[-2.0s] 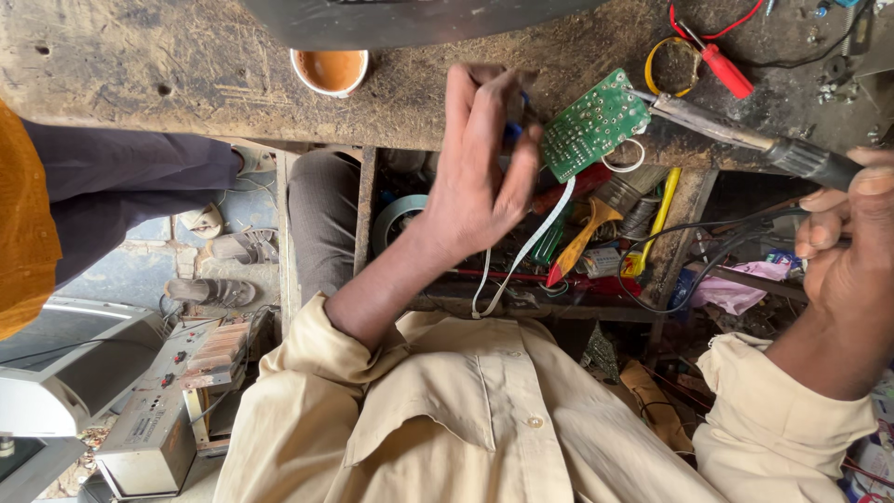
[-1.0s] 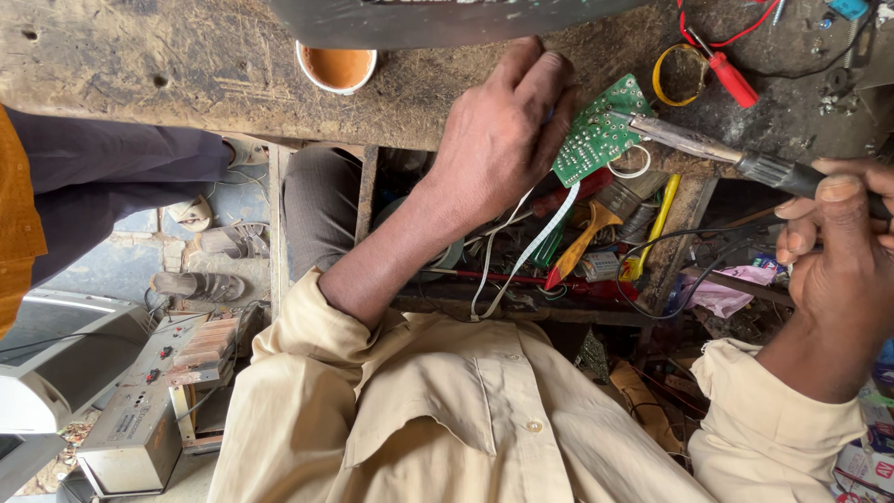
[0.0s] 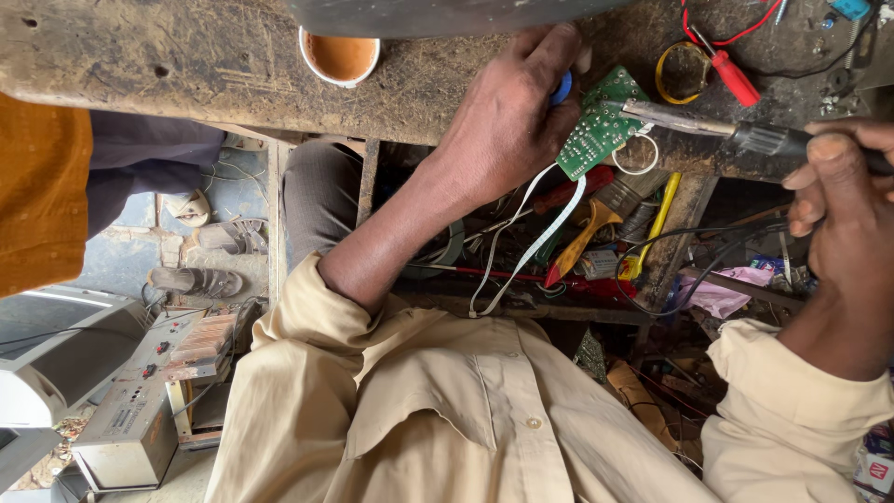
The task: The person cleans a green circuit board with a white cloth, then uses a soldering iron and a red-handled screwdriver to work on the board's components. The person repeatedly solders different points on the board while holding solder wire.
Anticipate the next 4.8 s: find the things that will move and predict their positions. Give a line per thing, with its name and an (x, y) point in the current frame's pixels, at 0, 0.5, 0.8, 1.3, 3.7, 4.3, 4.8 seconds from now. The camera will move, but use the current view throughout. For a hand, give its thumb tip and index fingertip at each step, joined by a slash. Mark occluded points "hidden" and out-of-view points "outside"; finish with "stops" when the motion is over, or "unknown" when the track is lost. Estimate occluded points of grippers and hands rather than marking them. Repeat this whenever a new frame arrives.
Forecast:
soldering iron: (745, 136) (749, 115) (752, 102) (755, 103) (879, 135) (869, 198) (852, 218)
blue solder wire spool: (562, 88) (563, 89) (566, 88) (569, 88) (558, 64) hidden hidden
left hand: (562, 99)/(579, 56) (564, 81)/(581, 48) (559, 86)/(580, 46) (560, 93)/(584, 39) (580, 77)/(592, 32) (611, 170)/(580, 51) (595, 169)/(587, 64)
right hand: (826, 137)/(826, 130) (821, 111)/(824, 105) (828, 94)/(833, 89) (831, 99)/(834, 92) outside outside/(878, 307) (888, 279)/(868, 306)

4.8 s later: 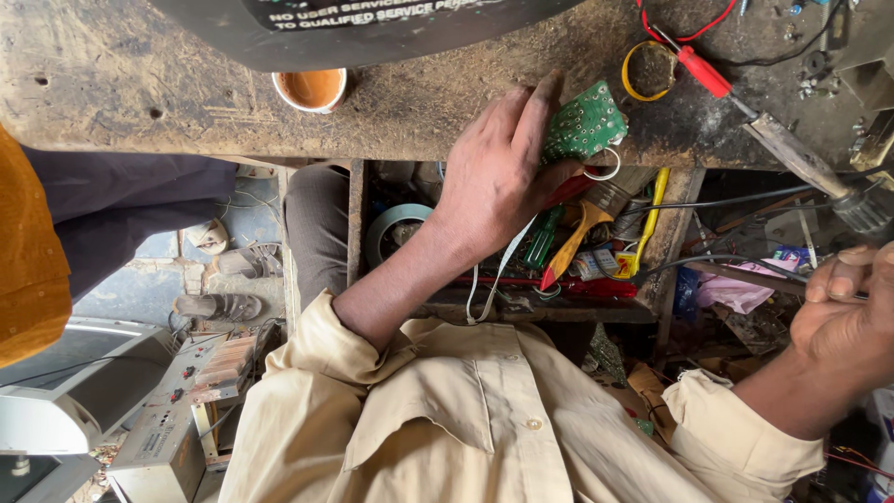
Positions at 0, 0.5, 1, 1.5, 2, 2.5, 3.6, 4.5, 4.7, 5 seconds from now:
green circuit board: (583, 124) (588, 144) (595, 154) (594, 158) (600, 156) (589, 128) (580, 142) stops
soldering iron: (842, 196) (826, 182) (804, 164) (706, 116) (728, 109) (798, 84) (823, 208) (795, 201) (775, 207) (745, 212)
blue solder wire spool: hidden hidden hidden hidden hidden hidden (465, 171) (542, 77) (566, 52) (574, 58)
left hand: (573, 169)/(552, 70) (574, 186)/(561, 108) (568, 188)/(571, 129) (563, 183)/(570, 138) (568, 167)/(571, 137) (560, 120)/(553, 92) (496, 166)/(499, 149) (540, 96)/(566, 45) (570, 84)/(598, 22) (584, 89)/(597, 19)
right hand: (886, 254)/(868, 283) outside/(886, 316) (666, 206)/(730, 189) (590, 171)/(646, 157) (608, 160)/(661, 154) (732, 129)/(732, 135) (862, 276)/(842, 278) (858, 248)/(864, 236) (830, 249)/(845, 244) (797, 246)/(805, 246)

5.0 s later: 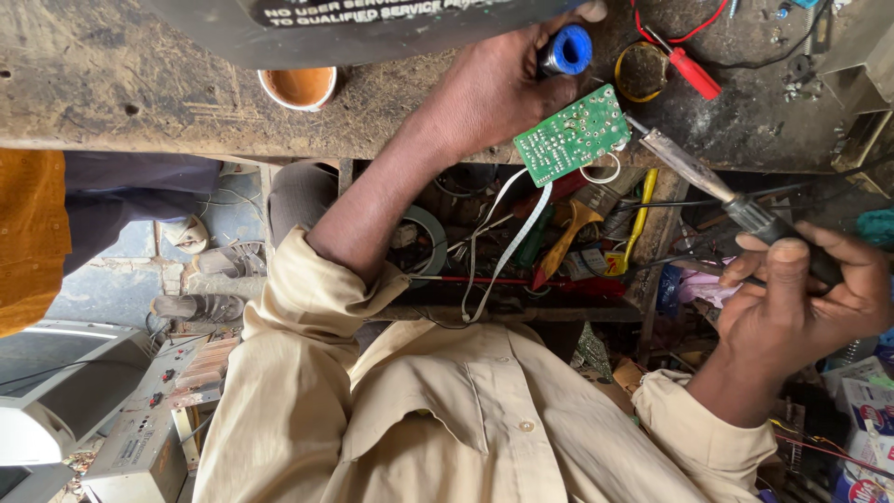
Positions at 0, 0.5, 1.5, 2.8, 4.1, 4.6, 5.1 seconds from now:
soldering iron: (736, 205) (742, 161) (759, 43) (785, 199) (683, 206) (670, 206) (675, 208)
blue solder wire spool: (567, 50) (560, 51) (567, 70) (556, 63) (559, 78) stops
left hand: (577, 83)/(590, 11) (576, 89)/(607, 33) (594, 103)/(615, 74) (574, 80)/(588, 71) (572, 97)/(592, 79) (569, 97)/(590, 80) (563, 102)/(593, 82)
right hand: (787, 238)/(795, 239) (876, 259)/(861, 232) (618, 112)/(671, 114) (818, 252)/(841, 242) (714, 242)/(742, 236) (682, 239)/(718, 239) (687, 239)/(723, 238)

